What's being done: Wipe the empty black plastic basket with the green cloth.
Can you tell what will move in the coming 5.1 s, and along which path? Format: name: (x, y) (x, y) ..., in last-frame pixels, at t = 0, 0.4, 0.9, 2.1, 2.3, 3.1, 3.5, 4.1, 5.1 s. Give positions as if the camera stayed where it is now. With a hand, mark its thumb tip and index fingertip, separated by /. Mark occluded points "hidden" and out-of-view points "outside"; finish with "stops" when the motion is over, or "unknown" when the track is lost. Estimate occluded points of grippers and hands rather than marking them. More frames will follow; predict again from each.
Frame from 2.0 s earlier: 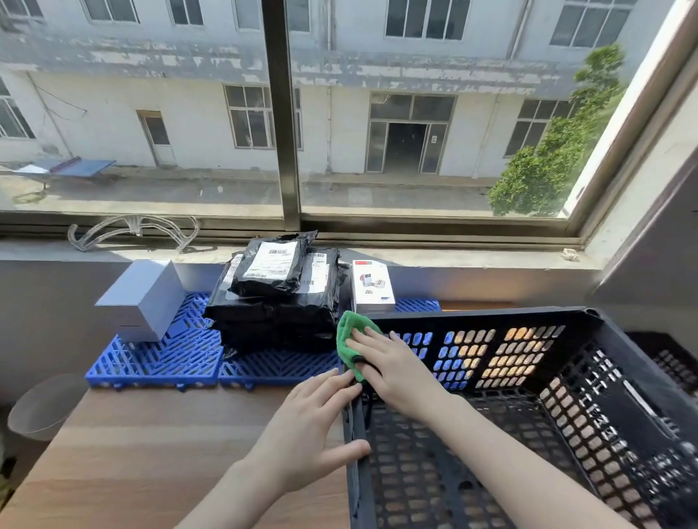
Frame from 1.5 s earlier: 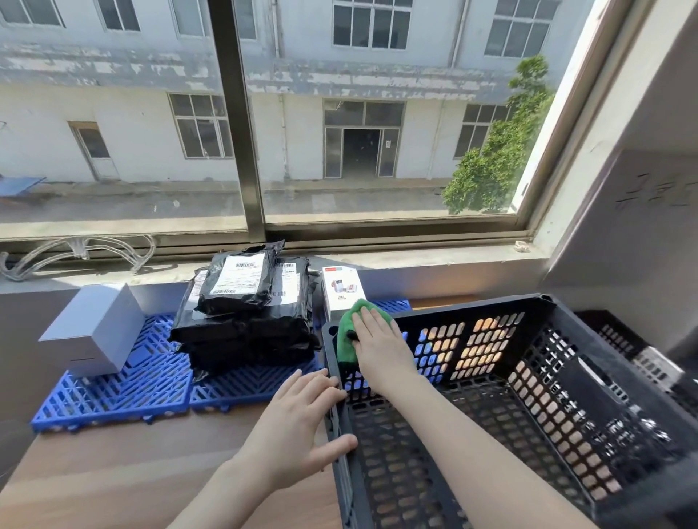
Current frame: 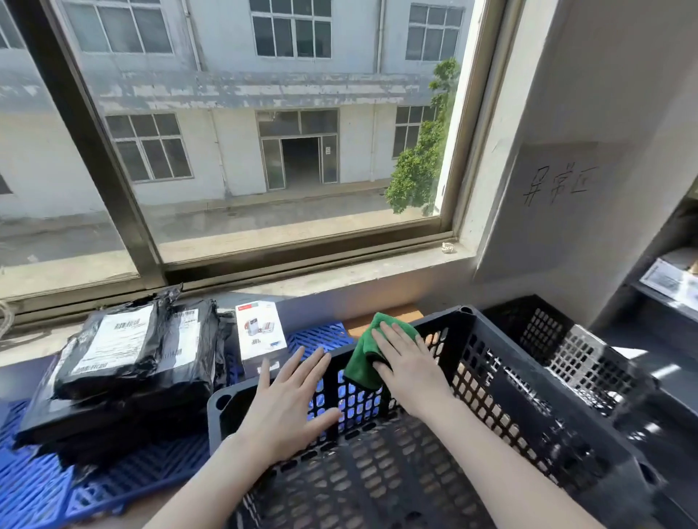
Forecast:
green cloth: (376, 347) (424, 328) (412, 331) (365, 356) (336, 367) (242, 391) (308, 375) (417, 340) (486, 353)
left hand: (342, 406)/(329, 348) (367, 391)/(356, 343) (365, 407)/(348, 349) (296, 430)/(288, 365) (254, 451)/(244, 381) (199, 504)/(194, 416) (262, 461)/(253, 388) (390, 399)/(368, 344) (453, 352)/(450, 313)
right hand: (375, 360)/(374, 324) (417, 334)/(425, 306) (406, 340)/(412, 309) (358, 369)/(360, 332) (329, 381)/(331, 342) (231, 417)/(220, 380) (309, 381)/(303, 345) (413, 347)/(415, 314) (490, 362)/(512, 352)

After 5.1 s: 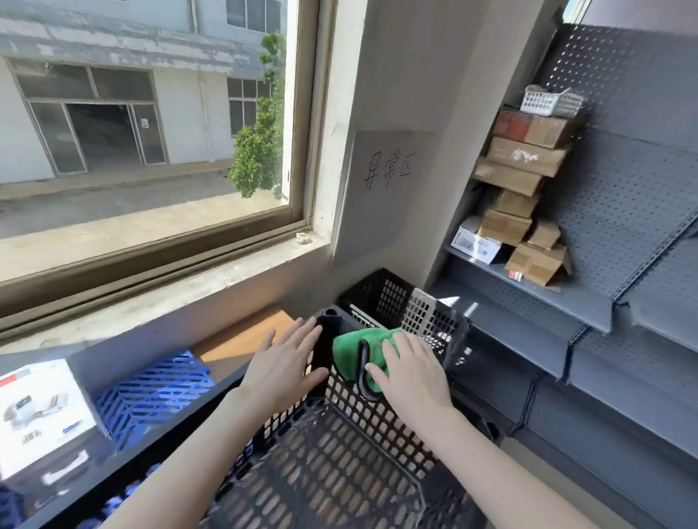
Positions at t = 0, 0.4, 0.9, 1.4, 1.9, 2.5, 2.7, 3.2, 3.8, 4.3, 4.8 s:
green cloth: (363, 353) (348, 345) (363, 354) (418, 403) (344, 345) (405, 384) (441, 407) (467, 434) (457, 510) (470, 476) outside
left hand: (331, 364)/(321, 319) (328, 364)/(319, 327) (321, 378)/(315, 338) (322, 396)/(317, 352) (325, 388)/(319, 351) (323, 392)/(318, 349) (320, 393)/(317, 348) (328, 393)/(323, 350) (365, 491)/(352, 411) outside outside
right hand: (369, 364)/(387, 345) (354, 345)/(360, 309) (389, 355)/(379, 315) (443, 403)/(435, 357) (360, 338)/(357, 306) (429, 386)/(417, 341) (461, 401)/(450, 362) (493, 433)/(484, 399) (484, 513)/(462, 482) (515, 488)/(474, 441) outside

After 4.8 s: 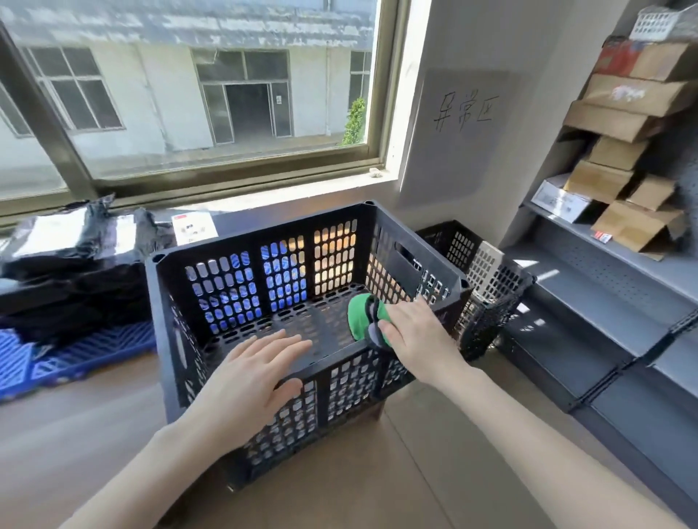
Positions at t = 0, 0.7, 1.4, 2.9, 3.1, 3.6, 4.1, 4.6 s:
green cloth: (369, 320) (202, 413) (317, 372) (412, 299) (361, 319) (208, 400) (155, 427) (314, 359)
left hand: (301, 379)/(307, 346) (189, 470)/(192, 392) (204, 470)/(209, 431) (288, 432)/(306, 364) (283, 422)/(296, 362) (162, 478)/(165, 387) (137, 485)/(132, 403) (131, 491)/(145, 425)
right hand: (384, 317)/(384, 320) (211, 432)/(222, 403) (333, 385)/(332, 362) (427, 305)/(430, 292) (378, 332)/(378, 314) (220, 428)/(227, 392) (163, 468)/(175, 425) (334, 383)/(335, 355)

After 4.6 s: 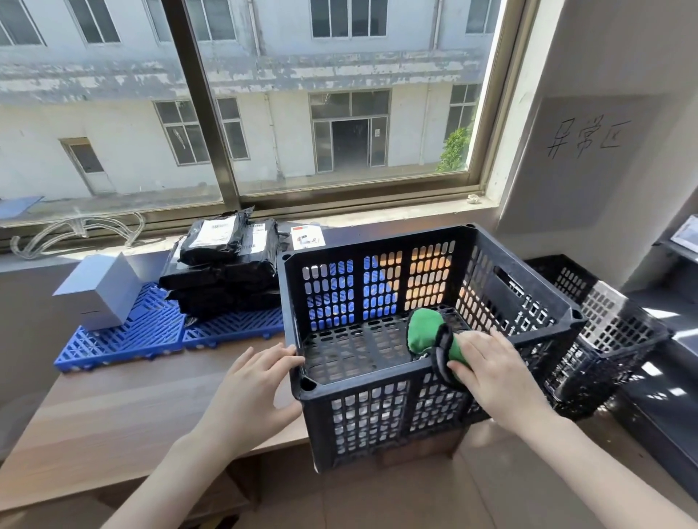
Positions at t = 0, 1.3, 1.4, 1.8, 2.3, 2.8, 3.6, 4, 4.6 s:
green cloth: (434, 339) (372, 266) (353, 266) (340, 264) (365, 265) (378, 265) (376, 283) (370, 290) (343, 307)
left hand: (300, 402)/(305, 362) (278, 296)/(281, 285) (281, 289)/(283, 280) (321, 260)/(317, 248) (356, 269)/(354, 261) (377, 265)/(339, 255) (343, 274)/(357, 281) (359, 288)/(338, 274) (311, 318)/(295, 300)
right hand: (453, 361)/(453, 340) (369, 272)/(373, 254) (349, 273)/(353, 254) (339, 281)/(334, 253) (378, 274)/(355, 231) (393, 262)/(371, 250) (398, 270)/(387, 263) (409, 274)/(373, 283) (346, 312)/(334, 291)

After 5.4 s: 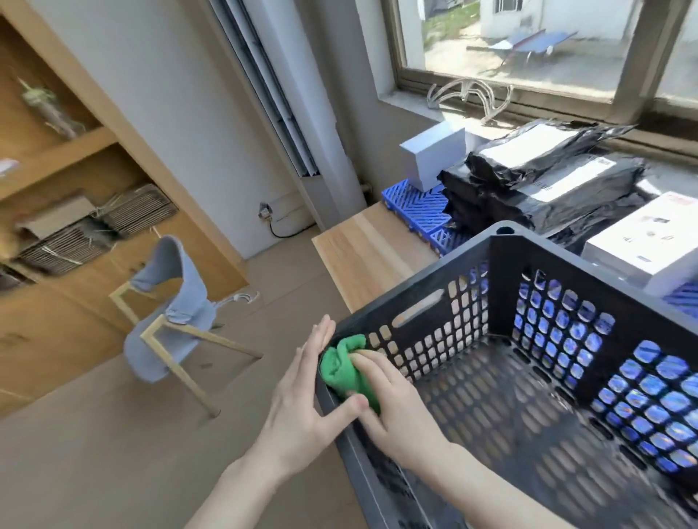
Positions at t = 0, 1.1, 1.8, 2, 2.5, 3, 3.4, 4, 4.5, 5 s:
green cloth: (347, 371) (377, 332) (376, 333) (423, 297) (477, 299) (477, 296) (480, 310) (482, 326) (481, 280) (471, 335)
left hand: (365, 395)/(329, 312) (397, 358)/(395, 294) stops
right hand: (348, 389)/(347, 354) (387, 335)/(386, 318) (387, 335)/(382, 322) (436, 306)/(434, 286) (480, 308)/(494, 286) (480, 310)/(493, 282) (489, 321)/(495, 297) (494, 348)/(498, 318) (493, 290)/(499, 272) (478, 355)/(480, 335)

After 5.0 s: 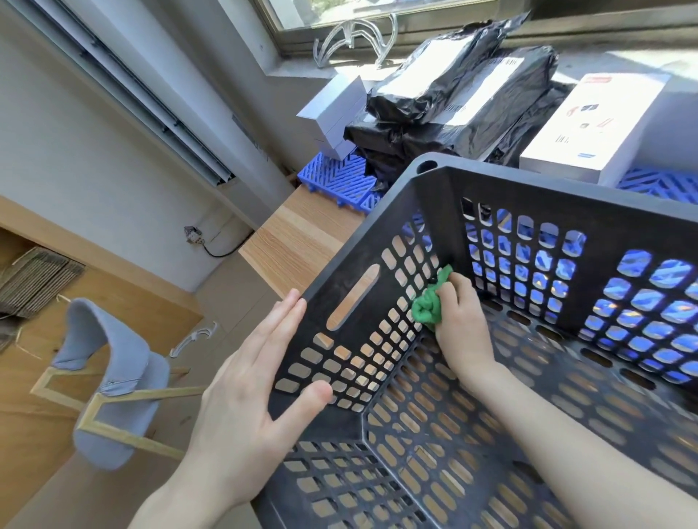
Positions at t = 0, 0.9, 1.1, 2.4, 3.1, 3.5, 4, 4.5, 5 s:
green cloth: (432, 299) (407, 311) (415, 319) (386, 332) (366, 272) (353, 354) (369, 361) (352, 385) (323, 360)
left hand: (326, 382)/(312, 296) (323, 381)/(311, 297) (324, 381)/(311, 297) (320, 380)/(307, 297) (321, 380)/(309, 298) (318, 379)/(306, 298) (317, 379)/(303, 299) (312, 378)/(298, 297) (310, 378)/(293, 296)
right hand: (445, 318)/(440, 296) (419, 314)/(415, 293) (436, 335)/(425, 308) (398, 346)/(392, 317) (390, 277)/(388, 249) (368, 360)/(361, 334) (392, 363)/(378, 342) (374, 382)/(359, 364) (343, 356)/(340, 333)

